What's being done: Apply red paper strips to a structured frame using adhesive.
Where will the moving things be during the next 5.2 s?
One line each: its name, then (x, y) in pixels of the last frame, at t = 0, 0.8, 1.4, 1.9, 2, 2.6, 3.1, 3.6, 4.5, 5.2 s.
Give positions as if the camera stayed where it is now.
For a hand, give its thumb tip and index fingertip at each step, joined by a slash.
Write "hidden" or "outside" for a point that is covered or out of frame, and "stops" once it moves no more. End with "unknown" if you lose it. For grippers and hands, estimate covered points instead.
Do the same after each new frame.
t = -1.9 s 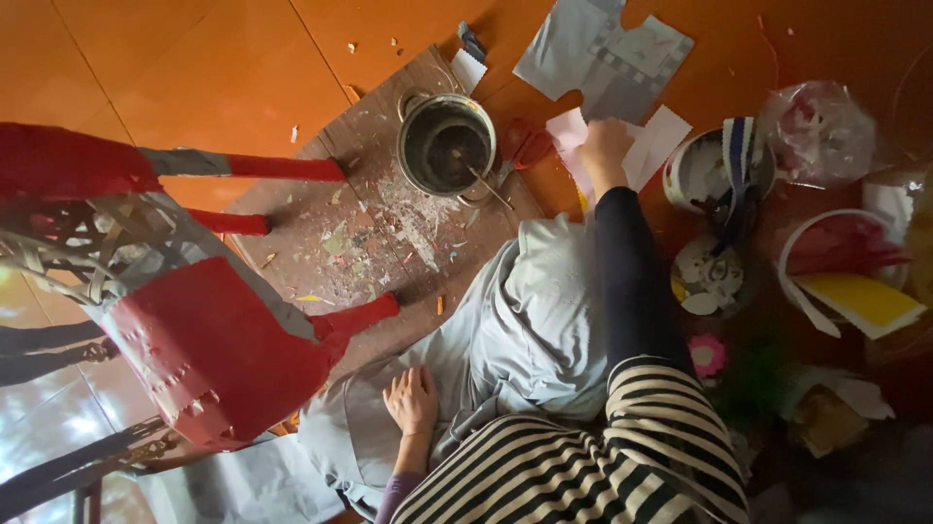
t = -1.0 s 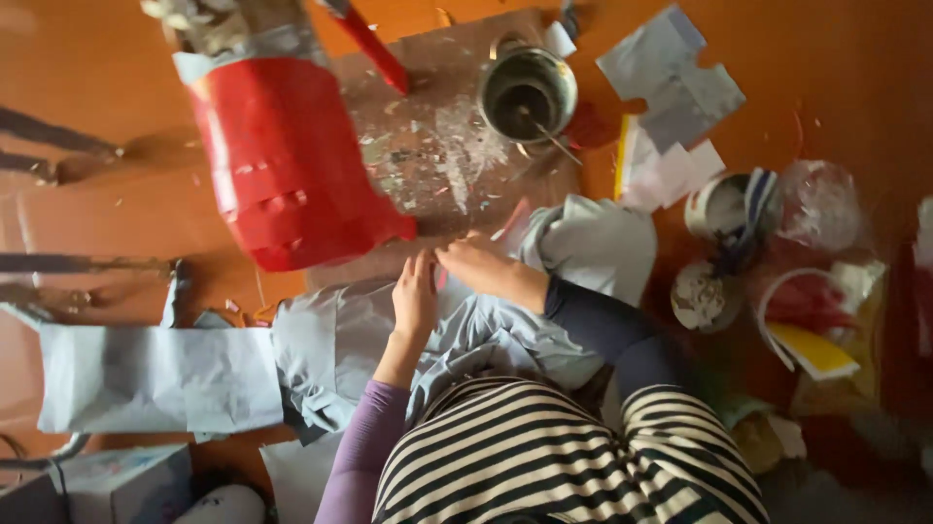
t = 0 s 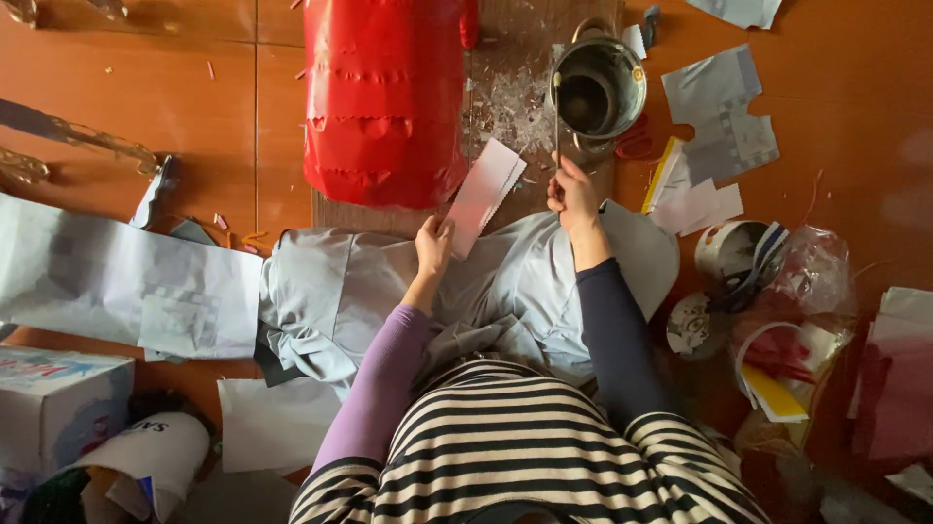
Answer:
thin glue applicator stick: (557, 124) (475, 158) (483, 257) (497, 171) (486, 155) (501, 168) (500, 147) (621, 137) stops
stack of narrow white-backed paper strips: (483, 196) (475, 181) (491, 170) (474, 173) (474, 175) (472, 187) (469, 183) (476, 174) (479, 170) (463, 214)
red paper strip: hidden hidden hidden hidden hidden hidden hidden hidden (467, 216) (436, 176)
left hand: (451, 219)/(449, 222) (455, 218)/(461, 210) (454, 200)/(469, 202) (450, 209)/(468, 204) (450, 213)/(466, 208) (450, 220)/(465, 219) (452, 219)/(468, 218) (450, 209)/(465, 210) (466, 241)/(461, 235) (375, 99)/(379, 84)
right hand: (557, 170)/(556, 152) (497, 198)/(488, 175) (508, 291)/(507, 279) (517, 226)/(512, 193) (499, 203)/(497, 174) (521, 215)/(509, 185) (511, 176)/(501, 151) (493, 226)/(487, 220) (471, 242)/(474, 218) (578, 197)/(510, 105)

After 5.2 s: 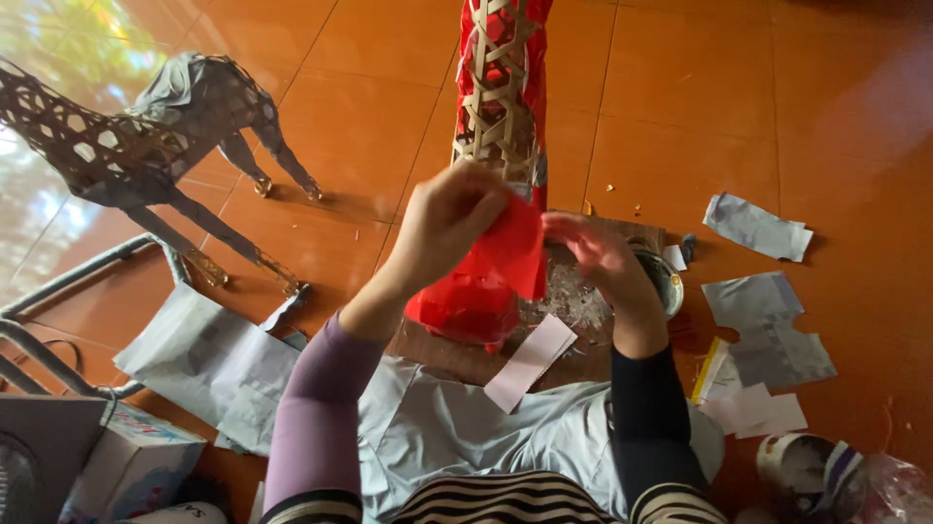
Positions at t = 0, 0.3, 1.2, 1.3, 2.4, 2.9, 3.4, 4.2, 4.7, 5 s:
thin glue applicator stick: (651, 297) (651, 297) (651, 297) (651, 297) (651, 297) (651, 297) (639, 290) (621, 280) (622, 291) (623, 293)
stack of narrow white-backed paper strips: (529, 362) (529, 362) (529, 362) (529, 362) (529, 362) (529, 362) (531, 339) (515, 329) (528, 328) (529, 333)
red paper strip: (510, 242) (502, 149) (487, 190) (488, 187) (493, 181) (499, 157) stops
left hand: (491, 195)/(494, 190) (456, 87)/(459, 83) (436, 163)/(438, 172) (439, 163)/(440, 171) (439, 180)/(458, 173) (402, 207)/(426, 208) (485, 347)/(480, 343) (486, 357)/(483, 352) (485, 347)/(486, 339) (490, 348)/(481, 346)
right hand: (586, 263)/(554, 222) (565, 226)/(550, 212) (540, 196)/(532, 195) (539, 194)/(531, 193) (543, 181)/(547, 153) (538, 254)/(546, 233) (514, 361)/(510, 357) (607, 305)/(603, 299) (602, 324)/(599, 320) (606, 326)/(596, 323)

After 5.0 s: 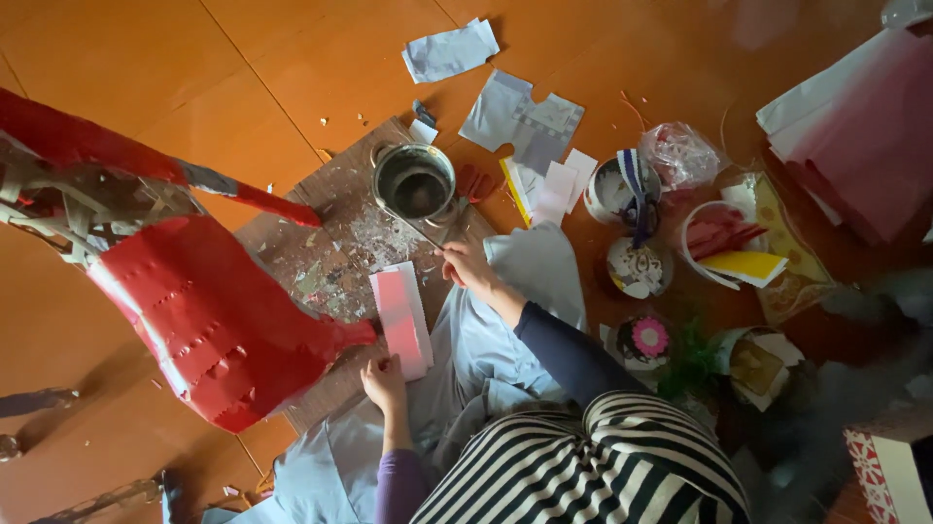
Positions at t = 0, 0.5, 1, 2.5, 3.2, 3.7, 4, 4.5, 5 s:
thin glue applicator stick: (420, 233) (394, 272) (370, 307) (367, 292) (361, 289) (375, 228) (392, 218) stops
stack of narrow white-backed paper strips: (401, 320) (402, 315) (403, 311) (405, 303) (408, 306) (411, 306) (409, 304) (385, 317) (345, 328)
left hand: (393, 354)/(384, 360) (405, 345)/(405, 337) (415, 341)/(418, 330) (415, 343)/(425, 333) (416, 343)/(427, 334) (416, 345)/(427, 334) (418, 341)/(430, 330) (400, 343)/(412, 334) (379, 351)/(375, 348)
right hand: (443, 249)/(436, 253) (455, 263)/(446, 268) (432, 300)/(413, 292) (426, 304)/(409, 290) (418, 304)/(402, 292) (428, 245)/(416, 238) (408, 243)/(410, 241) (421, 357)/(418, 357) (394, 342)/(369, 322)

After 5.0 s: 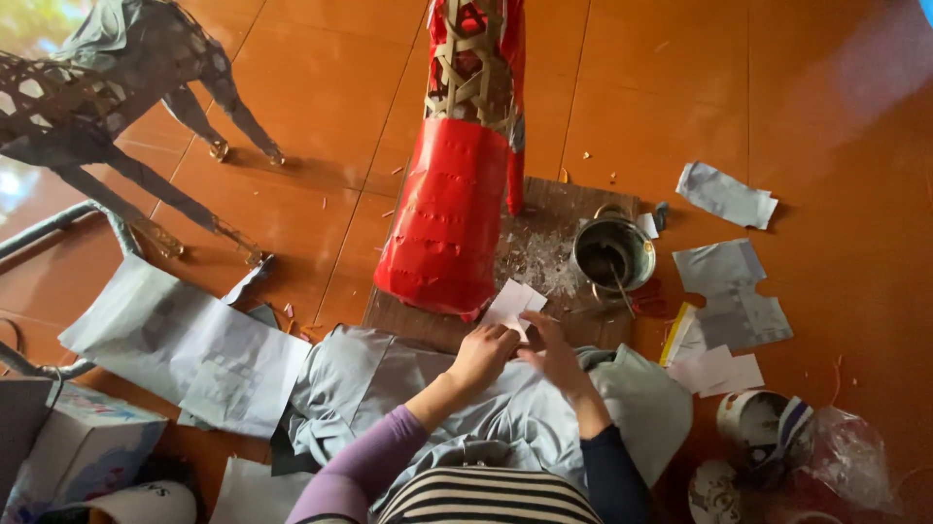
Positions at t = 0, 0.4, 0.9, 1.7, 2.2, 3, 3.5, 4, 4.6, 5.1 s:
thin glue applicator stick: (620, 287) (620, 287) (620, 287) (620, 287) (620, 287) (620, 287) (620, 287) (616, 248) (586, 266) (569, 251)
stack of narrow white-backed paper strips: (512, 309) (497, 328) (497, 328) (497, 328) (497, 328) (497, 328) (497, 328) (518, 300) (514, 306) (510, 295)
red paper strip: hidden (486, 256) (456, 144) (461, 151) (462, 146) (461, 148) hidden hidden hidden hidden
left hand: (514, 346)/(512, 341) (456, 247)/(454, 236) (390, 103)/(405, 120) (415, 118)/(426, 126) (407, 123)/(412, 113) (400, 135)/(428, 124) (432, 303)/(437, 299) (491, 344)/(474, 330) (498, 349)/(484, 332) (489, 340)/(483, 336)
right hand: (518, 352)/(520, 322) (570, 256)/(566, 251) (525, 147)/(518, 141) (512, 156)/(477, 150) (532, 163)/(509, 146) (507, 174)/(508, 147) (579, 283)/(577, 277) (621, 280)/(626, 268) (589, 310)/(581, 304) (580, 310)/(576, 307)

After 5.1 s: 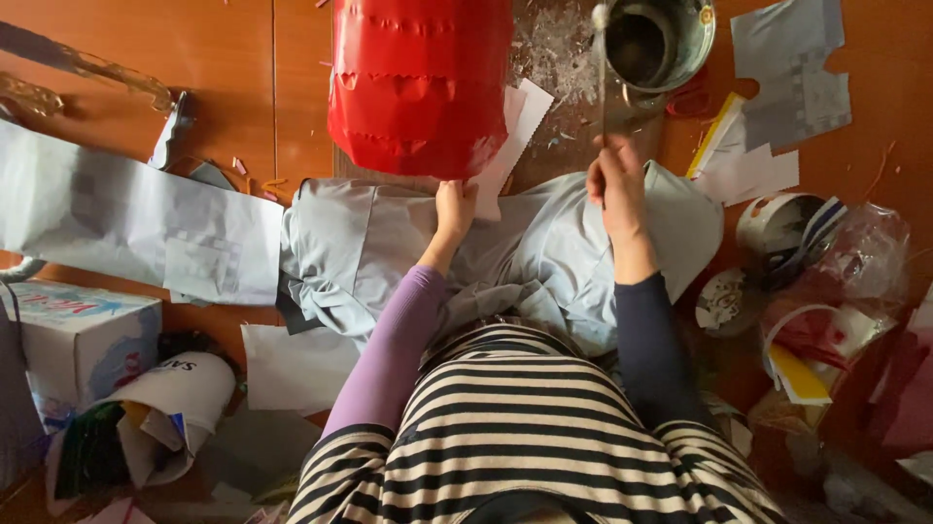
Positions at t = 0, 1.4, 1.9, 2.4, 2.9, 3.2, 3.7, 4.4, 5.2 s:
thin glue applicator stick: (601, 80) (524, 225) (496, 123) (508, 125) (643, 20) stops
stack of narrow white-backed paper strips: (506, 146) (504, 126) (499, 144) (498, 144) (501, 143) (497, 112) (481, 90) stops
red paper strip: hidden hidden hidden hidden hidden hidden (532, 157) outside outside
left hand: (475, 184)/(467, 179) (478, 164)/(495, 165) (476, 195)/(494, 194) (479, 194)/(497, 194) (481, 180)/(497, 178) (473, 161)/(487, 163) (513, 184)/(513, 168) outside outside
right hand: (600, 150)/(593, 145) (552, 263)/(546, 252) (520, 173)/(515, 150) (531, 169)/(525, 149) (596, 123)/(607, 109) (520, 178)/(512, 165) (545, 143)/(538, 121) outside outside

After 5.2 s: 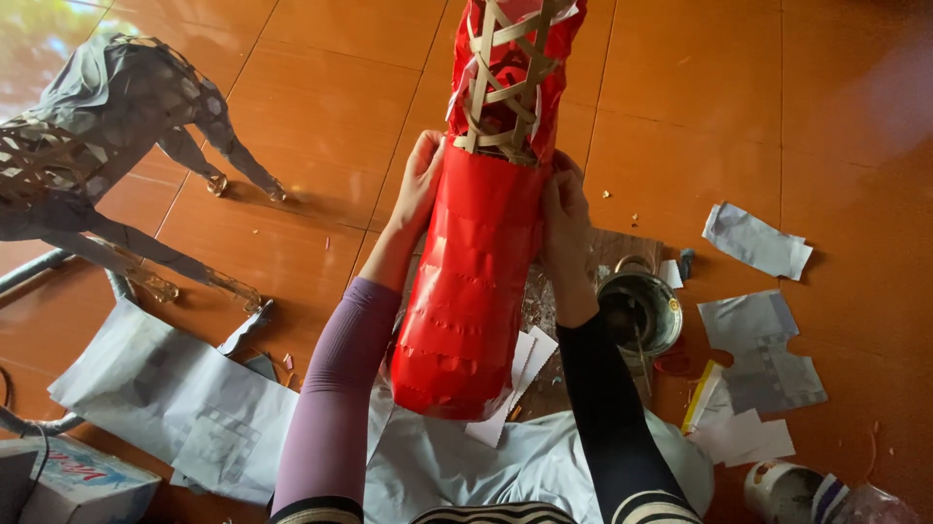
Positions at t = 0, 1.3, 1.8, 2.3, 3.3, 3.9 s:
stack of wide white-backed red paper pieces: (744, 438) (744, 438) (744, 438) (751, 426) (791, 413) (559, 369)
left hand: (445, 141)/(449, 148) (427, 163)/(441, 149) (390, 343)/(394, 326) (473, 418)/(477, 419) (499, 428)/(503, 425) (554, 393)/(556, 390)
right hand: (548, 181)/(541, 177) (546, 207)/(544, 188) (516, 398)/(516, 382) (727, 434)/(725, 441) (745, 428)/(766, 418) (578, 428)/(586, 384)

